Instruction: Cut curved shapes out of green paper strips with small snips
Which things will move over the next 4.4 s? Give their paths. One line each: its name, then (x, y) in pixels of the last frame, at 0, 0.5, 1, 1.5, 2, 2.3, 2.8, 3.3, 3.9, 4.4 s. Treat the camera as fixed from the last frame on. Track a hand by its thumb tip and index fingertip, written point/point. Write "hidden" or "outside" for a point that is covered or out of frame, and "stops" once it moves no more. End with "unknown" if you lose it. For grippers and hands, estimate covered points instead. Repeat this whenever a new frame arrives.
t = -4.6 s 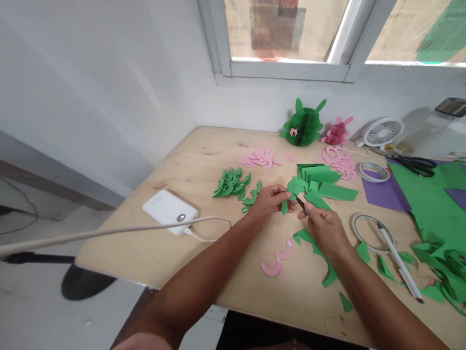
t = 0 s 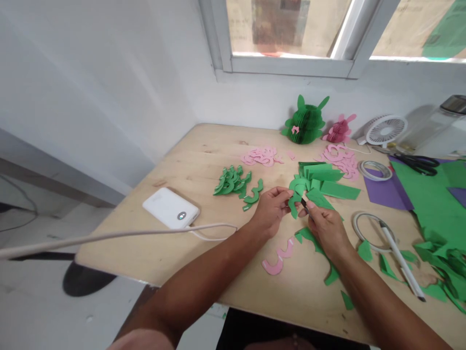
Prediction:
right hand: (306, 202)/(301, 218) (306, 203)/(301, 218) (305, 202)/(300, 218) (305, 202)/(300, 219) (306, 202)/(300, 219) (306, 202)/(301, 219) (305, 202)/(301, 219) (305, 202)/(306, 223) (306, 201)/(313, 226) (306, 201)/(311, 225)

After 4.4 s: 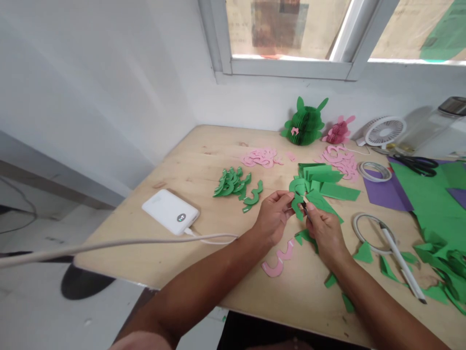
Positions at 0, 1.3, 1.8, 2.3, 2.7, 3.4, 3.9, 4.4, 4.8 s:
small black-bladed snips: (304, 207) (327, 201) (320, 203) (320, 202) (320, 201) (306, 205) (306, 210) stops
curved green paper piece: (297, 201) (308, 206) (302, 213) (301, 212) (300, 211) (294, 200) stops
left hand: (297, 195)/(290, 198) (314, 213)/(307, 215) (306, 204)/(300, 208) (302, 204)/(297, 208) (301, 203)/(296, 207) (294, 189)/(288, 195) stops
right hand: (306, 203)/(311, 227) (313, 204)/(322, 215) (307, 206)/(315, 219) (309, 205)/(313, 216) (310, 204)/(311, 214) (308, 204)/(301, 220) (307, 204)/(299, 224) (306, 203)/(302, 224) (308, 202)/(299, 221)

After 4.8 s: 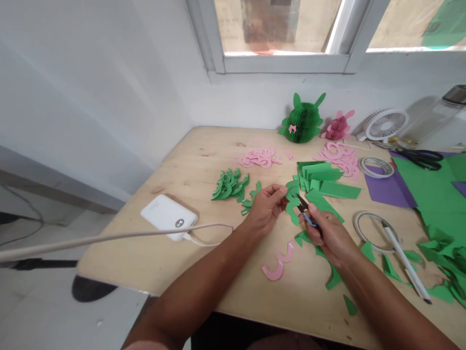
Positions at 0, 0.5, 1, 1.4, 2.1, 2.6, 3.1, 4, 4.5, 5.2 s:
right hand: (307, 203)/(298, 223) (307, 204)/(298, 224) (307, 204)/(298, 224) (305, 206)/(302, 225) (304, 206)/(300, 224) (303, 208)/(305, 230) (303, 209)/(299, 223) (302, 208)/(315, 230) (303, 207)/(316, 229) (302, 208)/(299, 223)

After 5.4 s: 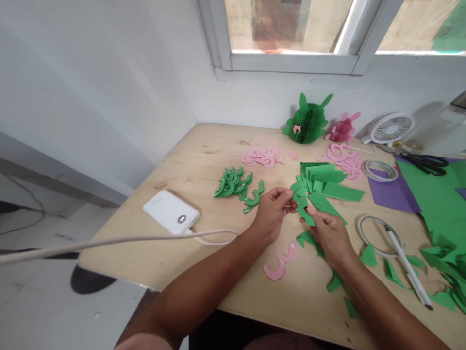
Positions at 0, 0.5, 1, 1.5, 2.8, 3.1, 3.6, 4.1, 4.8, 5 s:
right hand: (306, 209)/(305, 227) (306, 208)/(316, 231) (306, 209)/(309, 229) (307, 209)/(310, 231) (304, 209)/(300, 223) stops

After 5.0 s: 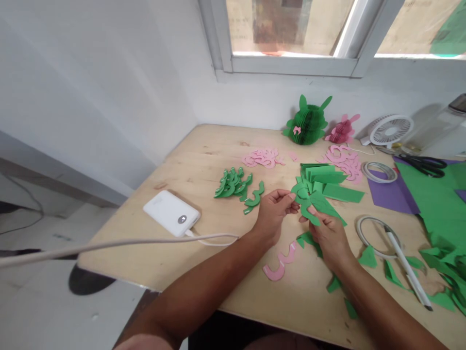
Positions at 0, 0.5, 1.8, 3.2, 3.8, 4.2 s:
small black-bladed snips: hidden hidden hidden (311, 200) (327, 202) (334, 201)
curved green paper piece: (305, 202) (305, 202) (306, 203) (299, 199) (306, 220) (307, 209)
left hand: (298, 194)/(293, 198) (298, 194)/(294, 198) (299, 195)/(294, 199) (295, 193)/(289, 196) (308, 212)/(302, 214) (309, 208)/(304, 207)
right hand: (306, 209)/(302, 225) (307, 207)/(301, 224) (307, 208)/(302, 224) (316, 204)/(312, 223) (312, 206)/(317, 215) (319, 203)/(325, 214)

